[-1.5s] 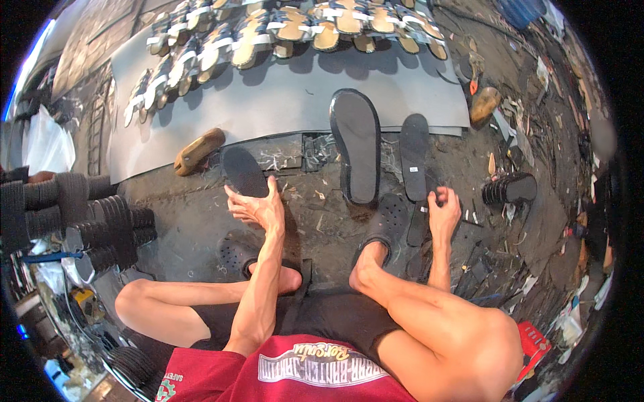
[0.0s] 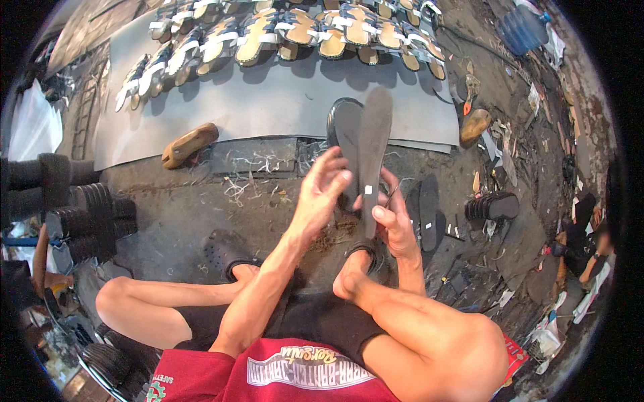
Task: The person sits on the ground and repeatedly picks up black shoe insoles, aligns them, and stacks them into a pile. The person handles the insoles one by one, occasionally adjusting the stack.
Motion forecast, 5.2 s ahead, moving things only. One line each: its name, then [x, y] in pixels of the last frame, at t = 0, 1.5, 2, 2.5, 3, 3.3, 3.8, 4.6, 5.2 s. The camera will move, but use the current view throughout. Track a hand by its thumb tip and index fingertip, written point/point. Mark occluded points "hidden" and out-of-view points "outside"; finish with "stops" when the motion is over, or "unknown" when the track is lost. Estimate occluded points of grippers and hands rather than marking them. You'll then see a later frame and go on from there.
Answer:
black textured insole template: [373, 151] [359, 141] [355, 150] [361, 151] [361, 151] [361, 150] [347, 123] stops
thin marking pen: hidden [361, 182] hidden hidden hidden hidden [396, 186] [338, 102] [345, 82]
left hand: [344, 170]/[341, 152] [350, 117]/[343, 95] [348, 114]/[341, 93] [349, 116]/[341, 93] [350, 119]/[342, 93] [348, 118]/[348, 95] [355, 175]/[357, 139] [365, 172]/[361, 142] [364, 173]/[360, 147]
right hand: [377, 206]/[373, 171] [341, 190]/[374, 153] [351, 217]/[362, 187] [355, 215]/[363, 190] [355, 216]/[365, 190] [354, 215]/[365, 189] [407, 167]/[393, 175] [334, 108]/[339, 115] [337, 92]/[337, 98]

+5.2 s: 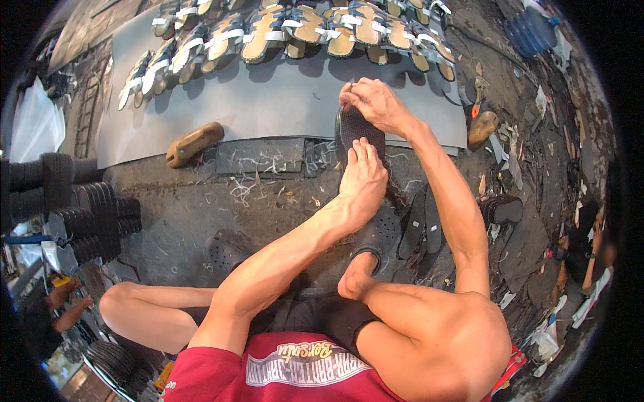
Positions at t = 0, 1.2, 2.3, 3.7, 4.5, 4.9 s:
black textured insole template: [357, 133] [357, 133] [357, 133] [390, 151] [372, 152] [371, 155]
black sole with glossy rim: hidden hidden hidden [344, 149] [268, 136] [268, 136]
thin marking pen: [351, 86] hidden hidden hidden [372, 170] [370, 170]
left hand: [370, 178]/[366, 152] [360, 157]/[374, 134] [360, 178]/[377, 132] [346, 202]/[323, 165] [352, 130]/[342, 100] [352, 127]/[342, 99]
right hand: [343, 97]/[344, 102] [351, 174]/[352, 161] [359, 225]/[359, 220] [368, 173]/[401, 156] [343, 186]/[380, 162] [347, 187]/[379, 163]

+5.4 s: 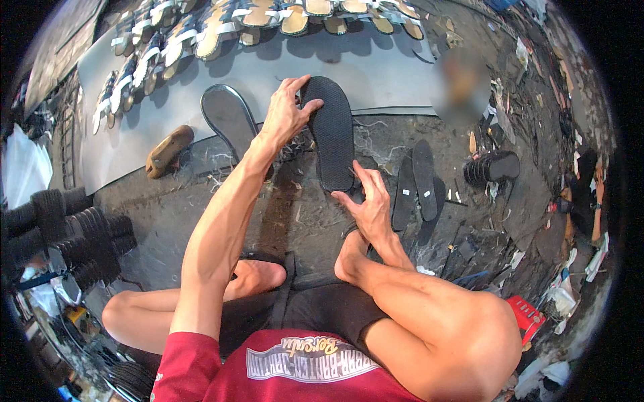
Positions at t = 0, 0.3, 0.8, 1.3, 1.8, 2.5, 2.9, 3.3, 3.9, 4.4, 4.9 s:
black textured insole template: [331, 132] [337, 133] [299, 121] stops
thin marking pen: [368, 135] [380, 130] [401, 122] [317, 91] hidden hidden hidden hidden hidden hidden hidden
left hand: [322, 102]/[309, 76] [322, 104]/[318, 77] [339, 156]/[337, 123] [354, 154]/[344, 128] [348, 150]/[341, 125] [337, 165]/[344, 114] [338, 132]/[344, 113] [333, 137]/[348, 106] [335, 153]/[353, 103] [333, 155]/[351, 106] [342, 170]/[321, 117]
right hand: [334, 196]/[356, 162] [335, 195]/[357, 161] [401, 102]/[387, 113] [310, 101]/[317, 113] [304, 82]/[305, 84] [364, 197]/[360, 186] [323, 155]/[321, 140] [319, 149]/[318, 136] [338, 200]/[335, 192] [361, 175]/[361, 176] [375, 140]/[375, 142]

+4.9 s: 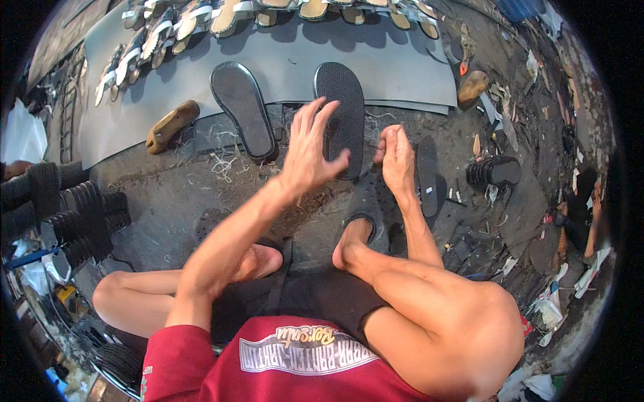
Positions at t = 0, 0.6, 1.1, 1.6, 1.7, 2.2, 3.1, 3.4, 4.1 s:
black textured insole template: [342, 119] [365, 96] [341, 107] [343, 107] [344, 108] [346, 120] [332, 90] stops
black sole with glossy rim: hidden [280, 101] [239, 102] stops
left hand: [349, 158]/[333, 102] [307, 154]/[271, 123] [328, 93]/[316, 64] [330, 87]/[321, 64] [331, 85]/[322, 63] [332, 84]/[322, 63] [340, 151]/[347, 104] [350, 140]/[348, 115] [354, 141]/[349, 114]
right hand: [384, 131]/[383, 133] [354, 135]/[388, 116] [328, 147]/[361, 122] [327, 146]/[361, 121] [328, 144]/[362, 120] [341, 180]/[361, 154] [357, 165]/[366, 150] [397, 72]/[386, 82] [315, 75]/[316, 77]

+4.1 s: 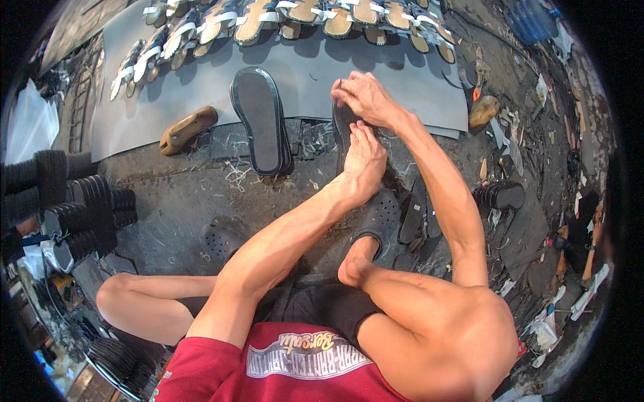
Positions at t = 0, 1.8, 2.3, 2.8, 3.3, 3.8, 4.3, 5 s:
black textured insole template: [344, 123] [344, 123] [344, 123] [344, 123] [344, 123] [344, 123] [367, 136] [378, 129]
black sole with glossy rim: hidden hidden hidden hidden hidden hidden [340, 121] [256, 113]
left hand: [367, 160]/[364, 134] [354, 149]/[378, 117] [354, 156]/[377, 115] [351, 163]/[373, 119] [354, 165]/[363, 140] [346, 182]/[350, 156] [374, 192]/[333, 145] [283, 151]/[259, 123]
right hand: [335, 94]/[335, 95] [345, 162]/[344, 150] [345, 173]/[346, 161] [373, 189]/[371, 190] [396, 169]/[390, 171] [368, 203]/[369, 194] [359, 163]/[382, 152] [354, 161]/[392, 142]

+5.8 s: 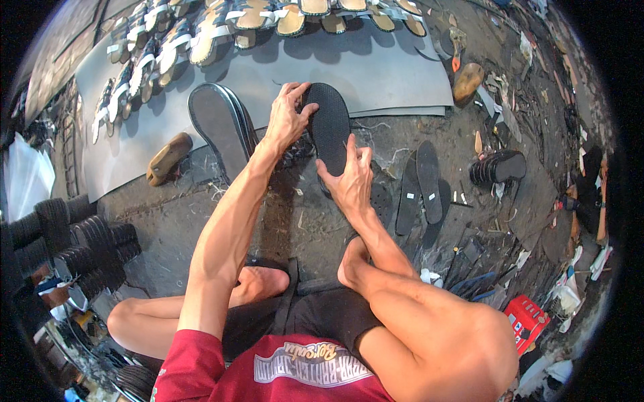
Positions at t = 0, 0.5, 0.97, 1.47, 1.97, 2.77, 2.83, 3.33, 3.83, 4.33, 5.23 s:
black textured insole template: [330, 129] [330, 137] [327, 141] [332, 142] [310, 122] stops
left hand: [317, 106]/[308, 83] [318, 103]/[309, 82] [317, 102]/[307, 80] [320, 105]/[325, 86] [338, 157]/[336, 131] [348, 154]/[339, 130] [347, 158]/[339, 132] [334, 161]/[339, 126] [330, 154]/[347, 115] [332, 154]/[350, 113] [330, 155]/[339, 126]
right hand: [321, 164]/[354, 134] [342, 169]/[359, 145] [335, 195]/[352, 162] [338, 194]/[355, 163] [391, 125]/[380, 132] [306, 84]/[306, 87] [310, 82]/[308, 84] [361, 121]/[356, 116] [329, 177]/[326, 166] [328, 189]/[324, 176] [366, 157]/[363, 156]

